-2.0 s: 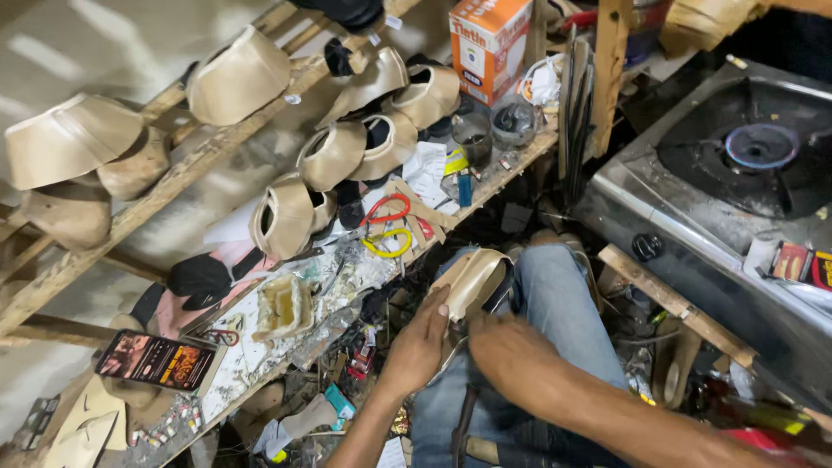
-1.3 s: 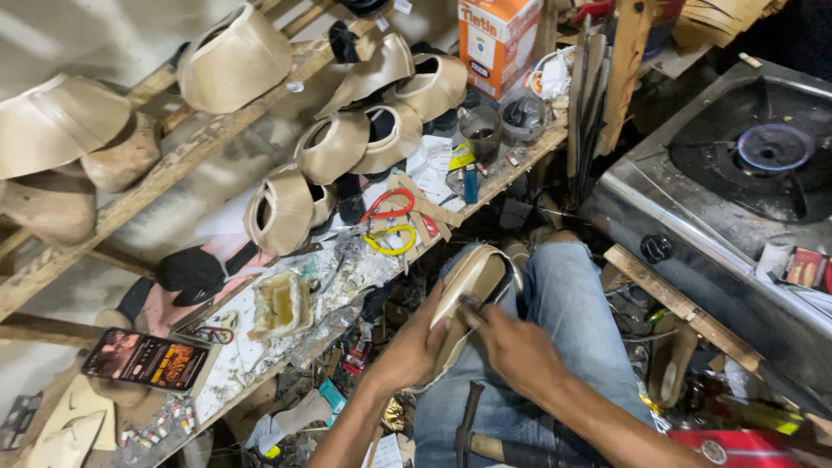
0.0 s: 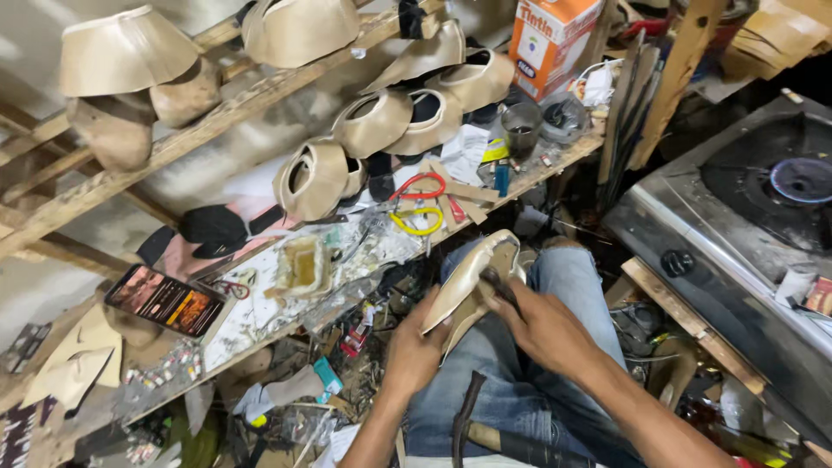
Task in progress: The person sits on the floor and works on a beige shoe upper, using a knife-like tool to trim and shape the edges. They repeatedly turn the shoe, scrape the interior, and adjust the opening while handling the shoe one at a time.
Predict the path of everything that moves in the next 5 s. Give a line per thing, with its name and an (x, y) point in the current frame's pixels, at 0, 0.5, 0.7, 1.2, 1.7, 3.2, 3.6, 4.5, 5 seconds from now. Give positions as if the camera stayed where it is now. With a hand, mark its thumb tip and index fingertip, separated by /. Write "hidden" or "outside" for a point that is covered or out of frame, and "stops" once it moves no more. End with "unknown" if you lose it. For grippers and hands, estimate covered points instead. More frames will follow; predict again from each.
beige shoe on a last: (468, 289) (503, 283) (497, 283) (486, 272) (489, 266) (473, 282) (474, 282) (533, 320) (551, 298)
dark metal lasting pliers: (501, 289) (533, 302) (500, 314) (685, 277) (488, 300) (496, 278) (501, 281) (615, 418) (615, 418)
cobbler's hammer with black grip: (501, 441) (501, 441) (501, 441) (501, 441) (501, 441) (501, 441) (501, 441) (501, 441) (517, 408)
left hand: (448, 322)/(433, 290) (480, 320)/(474, 279) (473, 330)/(467, 282) (470, 306)/(448, 272) (456, 321)/(457, 275) (469, 275)/(455, 244) (477, 260)/(466, 243) (491, 374)/(488, 288) (509, 308)/(494, 266)
right hand: (492, 308)/(498, 293) (537, 328)/(535, 295) (527, 338)/(516, 311) (707, 238)/(675, 245) (521, 320)/(513, 304) (510, 305)/(496, 288) (516, 302)/(507, 283) (560, 335)/(557, 274) (506, 416)/(507, 404)

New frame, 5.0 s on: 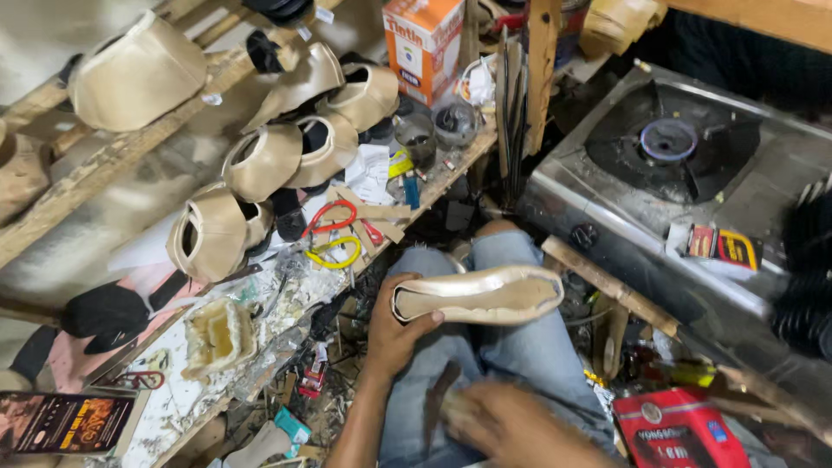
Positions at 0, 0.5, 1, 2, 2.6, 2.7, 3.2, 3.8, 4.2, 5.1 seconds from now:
beige shoe on a last: (477, 296) (478, 293) (474, 293) (475, 263) (702, 166) (700, 167) (461, 294) (467, 306) (462, 297) (487, 298)
cobbler's hammer with black grip: (465, 419) (596, 347) (487, 301) (461, 395) stops
left hand: (441, 317)/(418, 279) (449, 320)/(418, 278) (446, 320)/(417, 281) (376, 284)/(397, 248) (512, 338)/(512, 317) (511, 341)/(510, 318) (445, 292)/(417, 249) (403, 297)/(410, 279) (406, 293)/(412, 277) (417, 284)/(422, 272)
right hand: (460, 426)/(460, 413) (556, 318)/(537, 321) (497, 325)/(492, 345) (519, 276)/(522, 245) (735, 162)/(710, 170) (731, 163)/(709, 171) (502, 343)/(500, 277) (461, 342)/(425, 289) (442, 324)/(410, 288) (446, 328)/(438, 266)

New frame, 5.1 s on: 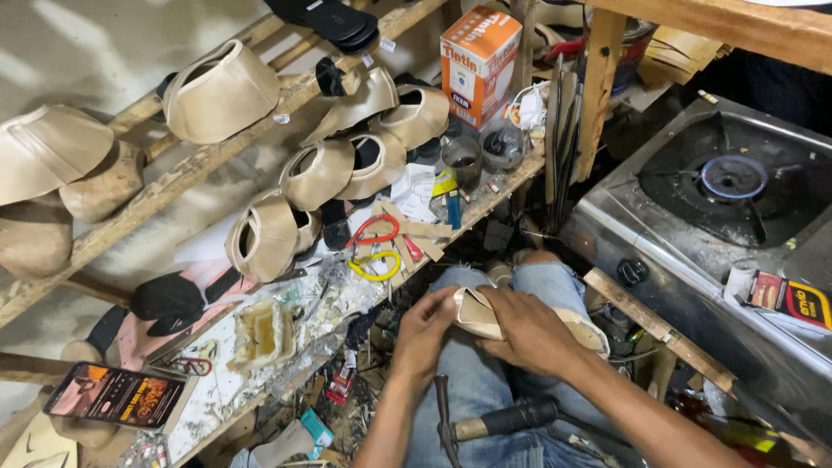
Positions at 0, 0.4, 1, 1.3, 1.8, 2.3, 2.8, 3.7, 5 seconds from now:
beige shoe on a last: (526, 325) (520, 327) (520, 326) (518, 325) (522, 325) (520, 314) (497, 311) (518, 321) (484, 397)
cobbler's hammer with black grip: (494, 423) (494, 423) (494, 423) (494, 423) (494, 423) (473, 426) (505, 287) (590, 298) hidden
left hand: (456, 303)/(461, 291) (453, 310)/(450, 293) (456, 315)/(449, 289) (452, 314)/(443, 292) (475, 322)/(449, 288) (486, 313)/(457, 269) (484, 324)/(460, 278) (475, 315)/(460, 286) (473, 286)/(487, 308)
right hand: (482, 351)/(478, 287) (480, 348)/(476, 287) (479, 347)/(473, 286) (480, 346)/(474, 286) (476, 340)/(476, 286) (468, 442)/(463, 412) (509, 303)/(501, 279) (582, 315)/(574, 270) (510, 320)/(497, 315)

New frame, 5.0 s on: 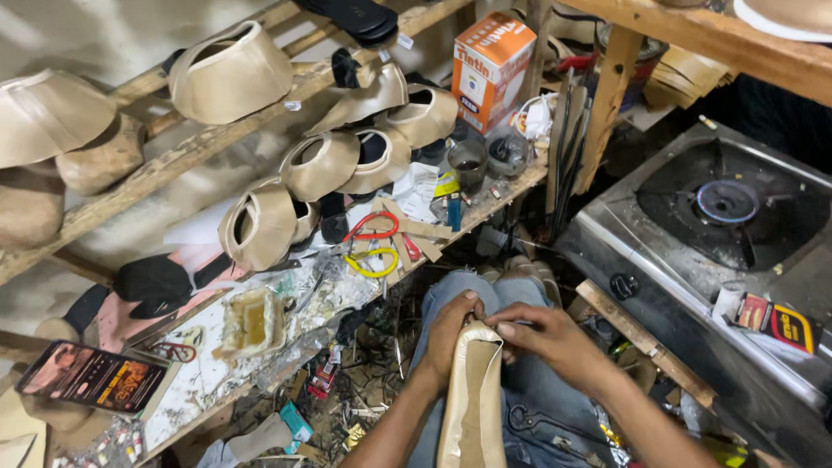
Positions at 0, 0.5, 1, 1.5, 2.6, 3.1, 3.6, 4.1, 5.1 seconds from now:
left hand: (469, 290)/(481, 313) (463, 302)/(471, 328) (470, 308)/(478, 323) (464, 310)/(474, 328) (454, 306)/(464, 325) (449, 306)/(463, 326) (453, 302)/(468, 323) (449, 305)/(467, 330) (451, 301)/(467, 323)
right hand: (504, 326)/(491, 320) (502, 359)/(491, 345) (491, 355)/(482, 338) (491, 358)/(475, 344) (475, 360)/(465, 335) (475, 357)/(469, 338) (484, 361)/(496, 348) (500, 365)/(499, 349) (497, 380)/(481, 354)

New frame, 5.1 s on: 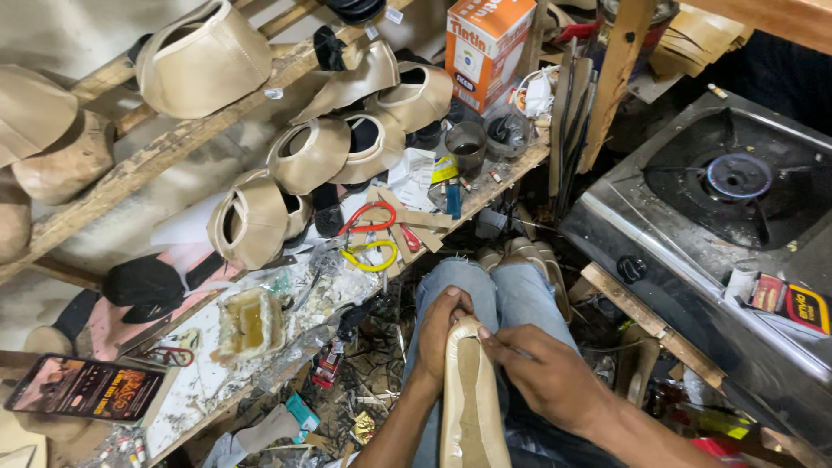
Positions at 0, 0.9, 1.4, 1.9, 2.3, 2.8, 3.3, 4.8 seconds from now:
beige shoe on a last: (471, 396) (458, 404) (466, 406) (469, 408) (474, 413) (463, 421) (452, 361) (516, 297)
left hand: (452, 290)/(470, 311) (443, 331)/(463, 337) (452, 321)/(469, 333) (459, 334)/(481, 343) (467, 345)/(482, 350) (454, 337)/(466, 339) (409, 323)/(400, 273) (506, 327)/(484, 283)
right hand: (503, 369)/(485, 343) (474, 383)/(477, 357) (497, 388)/(480, 353) (494, 366)/(493, 355) (492, 368)/(492, 359) (489, 406)/(471, 373) (536, 373)/(533, 352) (516, 269)/(526, 276)

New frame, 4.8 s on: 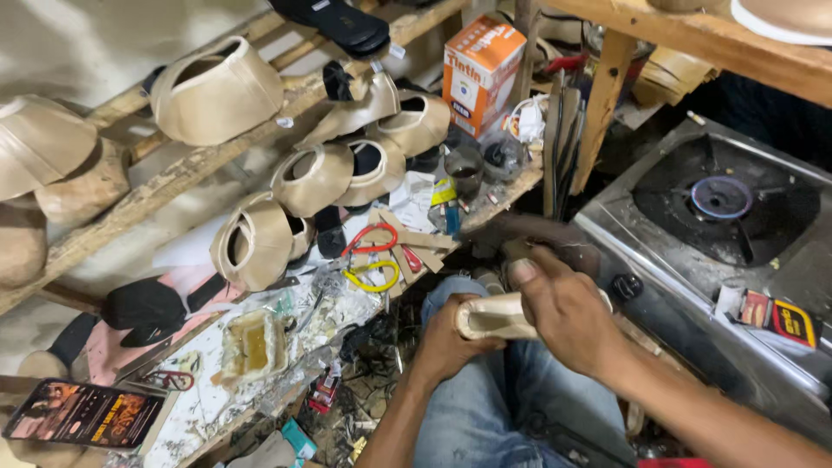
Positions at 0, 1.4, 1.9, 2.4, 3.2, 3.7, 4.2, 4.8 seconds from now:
beige shoe on a last: (514, 316) (523, 308) (486, 327) (461, 364) (495, 324) (489, 331) (519, 335) (408, 327)
dark metal lasting pliers: (572, 439) (572, 439) (572, 439) (572, 439) (572, 439) (572, 439) (572, 439) (532, 402)
cobbler's hammer with black grip: (536, 257) (491, 297) (568, 305) (532, 270) (477, 407) (448, 456) stops
left hand: (505, 345)/(482, 302) (491, 342)/(470, 301) (441, 306)/(443, 275) (428, 266)/(440, 277) (413, 279)/(433, 274) (412, 298)/(444, 311) (530, 372)/(517, 292) (347, 276)/(382, 254)
right hand: (514, 288)/(524, 295) (496, 323)/(504, 318) (569, 315)/(562, 289) (541, 264)/(523, 254) (490, 424)/(473, 385) (549, 340)/(551, 280) (562, 337)/(577, 309) (535, 381)/(528, 364)

